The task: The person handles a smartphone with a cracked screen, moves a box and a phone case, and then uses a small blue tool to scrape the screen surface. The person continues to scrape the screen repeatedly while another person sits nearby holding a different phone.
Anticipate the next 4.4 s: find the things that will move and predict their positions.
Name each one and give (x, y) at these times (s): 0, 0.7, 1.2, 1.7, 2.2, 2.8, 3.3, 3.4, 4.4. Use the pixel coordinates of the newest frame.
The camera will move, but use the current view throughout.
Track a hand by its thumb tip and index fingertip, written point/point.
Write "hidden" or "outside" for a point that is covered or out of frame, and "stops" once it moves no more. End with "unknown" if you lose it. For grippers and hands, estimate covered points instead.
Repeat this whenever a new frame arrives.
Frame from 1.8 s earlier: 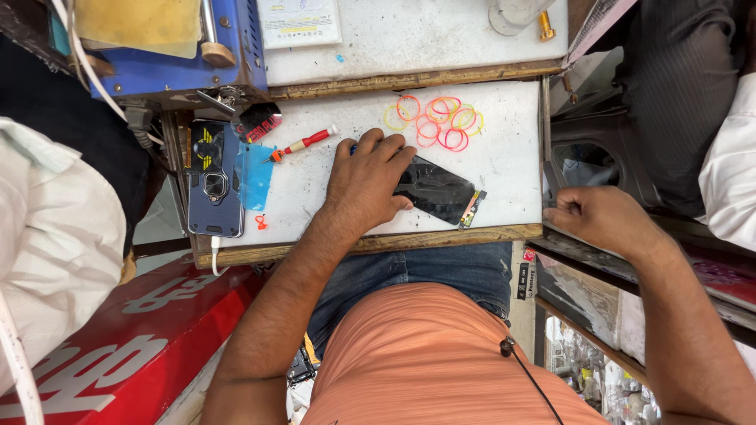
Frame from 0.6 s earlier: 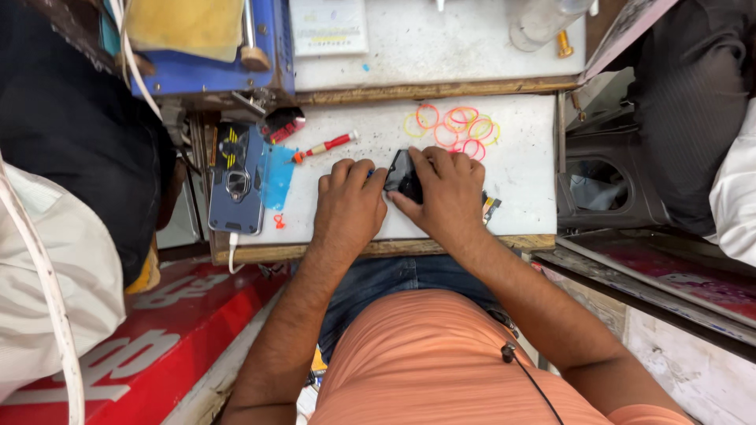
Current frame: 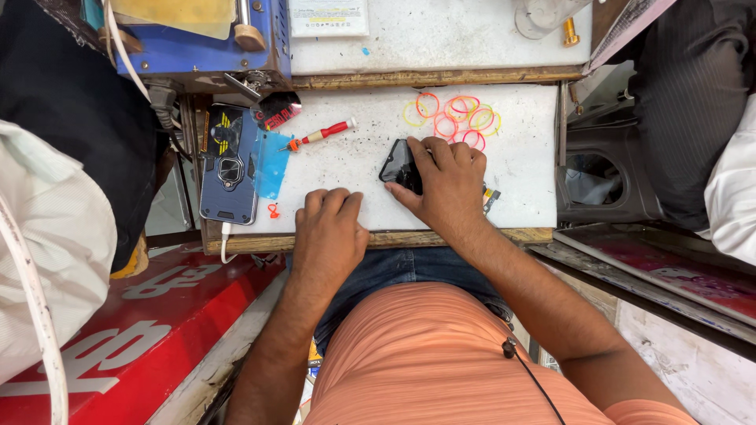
small blue wire spool with yellow label: hidden hidden hidden hidden (341, 323) (360, 352) (368, 360) (361, 365) (321, 383)
left hand: (358, 227)/(358, 196) (348, 284)/(345, 247) (340, 255)/(338, 228) (345, 269)/(345, 240) (354, 313)/(362, 284) (373, 348)/(385, 320) (383, 358)/(400, 335) (378, 364)/(394, 338) (338, 377)/(349, 357)
right hand: (391, 189)/(413, 139) (391, 189)/(412, 138) (419, 205)/(434, 154) (415, 196)/(428, 142) (415, 195)/(430, 140) (415, 192)/(431, 145) (413, 185)/(434, 142) (413, 186)/(432, 143) (414, 189)/(414, 151)

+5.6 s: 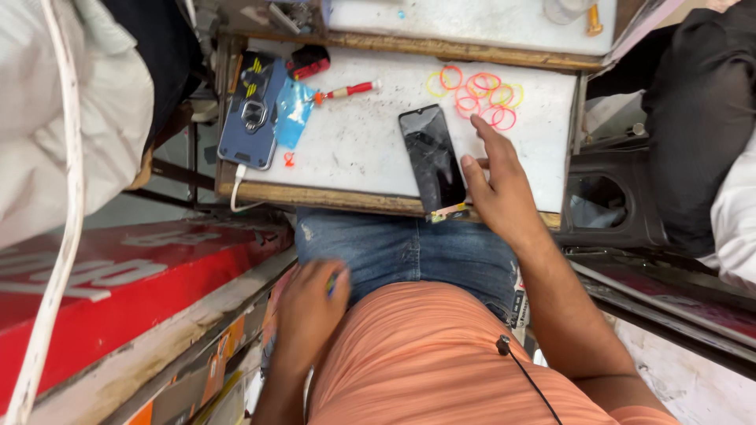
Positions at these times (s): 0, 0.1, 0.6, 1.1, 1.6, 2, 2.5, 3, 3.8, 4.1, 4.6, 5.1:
cracked black phone screen: (432, 159) (432, 159) (430, 156) (422, 150) (415, 158) (427, 141) (439, 159) (435, 157) (452, 155) (479, 139) (452, 143) (423, 153)
small blue wire spool with yellow label: (332, 282) (366, 236) (398, 185) (407, 200) (418, 217) (429, 235) (329, 139) (299, 132) (200, 182) (242, 259) (278, 237) (323, 211)
left hand: (342, 276)/(339, 269) (382, 227)/(374, 221) (420, 186)/(401, 152) (414, 193)/(398, 134) (388, 173)/(409, 145) (449, 242)/(447, 220) (353, 133)/(355, 117) (311, 125)/(309, 105) (212, 166)/(201, 160) (243, 247)/(242, 246) (301, 329)/(294, 326) (400, 251)/(401, 239)
right hand: (465, 160)/(476, 117) (475, 173)/(485, 131) (436, 211)/(434, 193) (416, 206)/(416, 207) (475, 167)/(475, 150) (473, 195)/(417, 158) (385, 172)/(378, 136) (407, 188)/(393, 140) (435, 196)/(437, 144) (464, 179)/(481, 122) (432, 181)/(439, 132) (393, 243)/(358, 198)

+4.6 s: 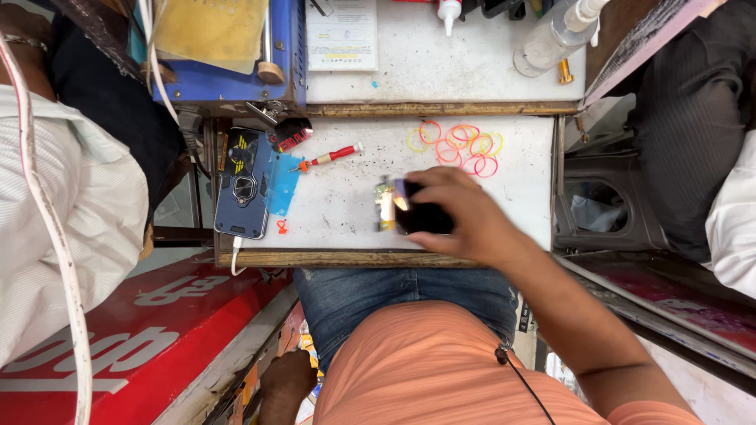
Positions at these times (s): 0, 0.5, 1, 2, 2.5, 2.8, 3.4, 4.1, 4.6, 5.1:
cracked black phone screen: (435, 205) (408, 214) stops
small blue wire spool with yellow label: (279, 300) (318, 279) (367, 252) (335, 233) (306, 222) (373, 248) (389, 273) (404, 295) (390, 213) (402, 173)
thin grey pry card: hidden hidden (559, 207) (510, 233) hidden hidden hidden hidden (490, 244) (491, 220)
left hand: (312, 369)/(306, 365) (392, 317)/(393, 303) (390, 236)/(399, 225) (355, 214)/(363, 206) (329, 206)/(334, 200) (385, 232)/(394, 226) (455, 281)/(461, 272) (417, 311)/(423, 281) (383, 205)/(396, 201) (407, 196)/(425, 178)
right hand: (419, 242)/(420, 199) (382, 320)/(348, 272) (563, 227)/(548, 238) (508, 246)/(522, 258) (626, 220)/(634, 255) (631, 238)/(634, 230) (460, 281)/(450, 269) (505, 285)/(481, 300) (488, 244)/(483, 241) (474, 217)/(477, 197)

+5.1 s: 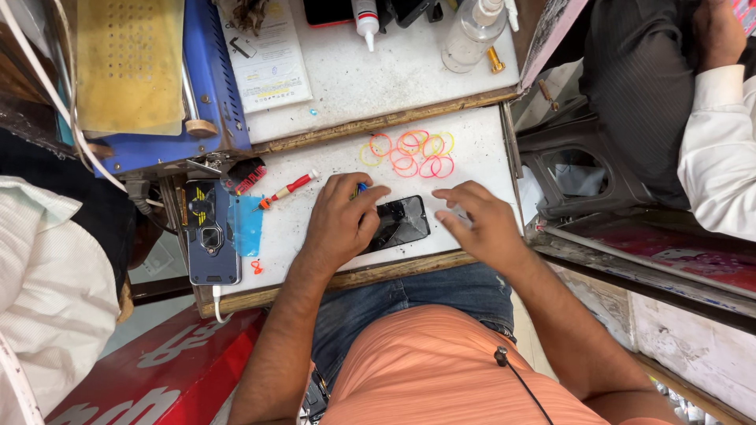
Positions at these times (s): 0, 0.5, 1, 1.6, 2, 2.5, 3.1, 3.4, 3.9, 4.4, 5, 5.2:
thin grey pry card: (459, 215) (445, 218) (444, 219) (445, 218) (445, 219) (445, 219) (446, 218) (445, 218) (445, 221) (441, 224) stops
right hand: (442, 216)/(441, 195) (426, 242)/(430, 197) (424, 243)/(431, 196) (428, 238)/(432, 194) (428, 238)/(432, 197) (429, 239)/(432, 199) (429, 237)/(432, 198) (428, 237)/(431, 198) (427, 236)/(429, 204) (427, 235)/(430, 208) (424, 239)/(431, 211) (425, 240)/(440, 220)

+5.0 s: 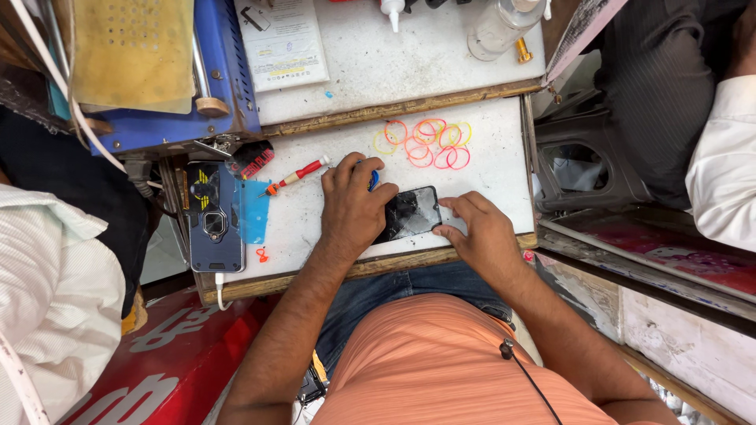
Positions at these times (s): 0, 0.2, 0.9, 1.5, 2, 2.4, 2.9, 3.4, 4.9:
small blue wire spool with yellow label: (372, 179) (378, 182) (376, 182) (372, 181) (370, 184) (368, 185) (366, 184) (370, 187) (355, 193)
right hand: (435, 232)/(443, 204) (435, 232)/(451, 213) (434, 232)/(450, 217) (433, 231)/(451, 219) (433, 232)/(452, 219) (434, 233)/(452, 221) (433, 231)/(452, 220) (433, 232)/(457, 226) (429, 237)/(449, 216)

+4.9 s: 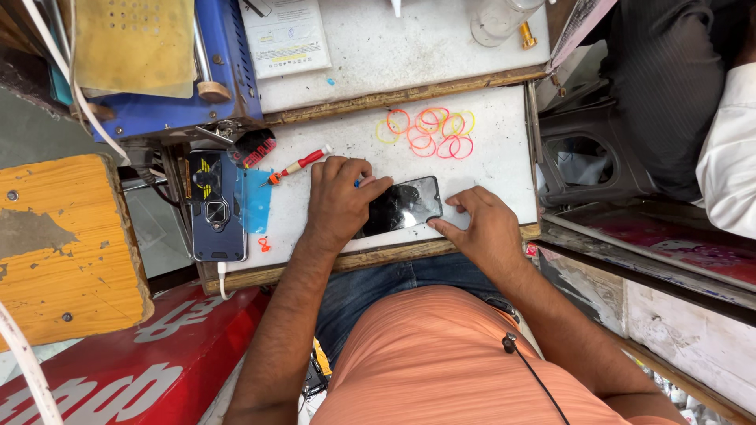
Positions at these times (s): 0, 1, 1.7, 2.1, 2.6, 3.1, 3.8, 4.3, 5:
left hand: (374, 185)/(388, 182) (369, 176)/(376, 184) (371, 179)/(380, 182) (370, 177)/(378, 180) (366, 174)/(374, 171) (361, 180)/(377, 180) (365, 184)/(370, 182) stops
right hand: (432, 227)/(453, 205) (429, 224)/(452, 215) (428, 223)/(453, 217) (427, 223)/(453, 219) (434, 223)/(450, 208) (442, 212)/(449, 182) (430, 218)/(451, 207) (429, 217)/(457, 215) (428, 216)/(456, 221)

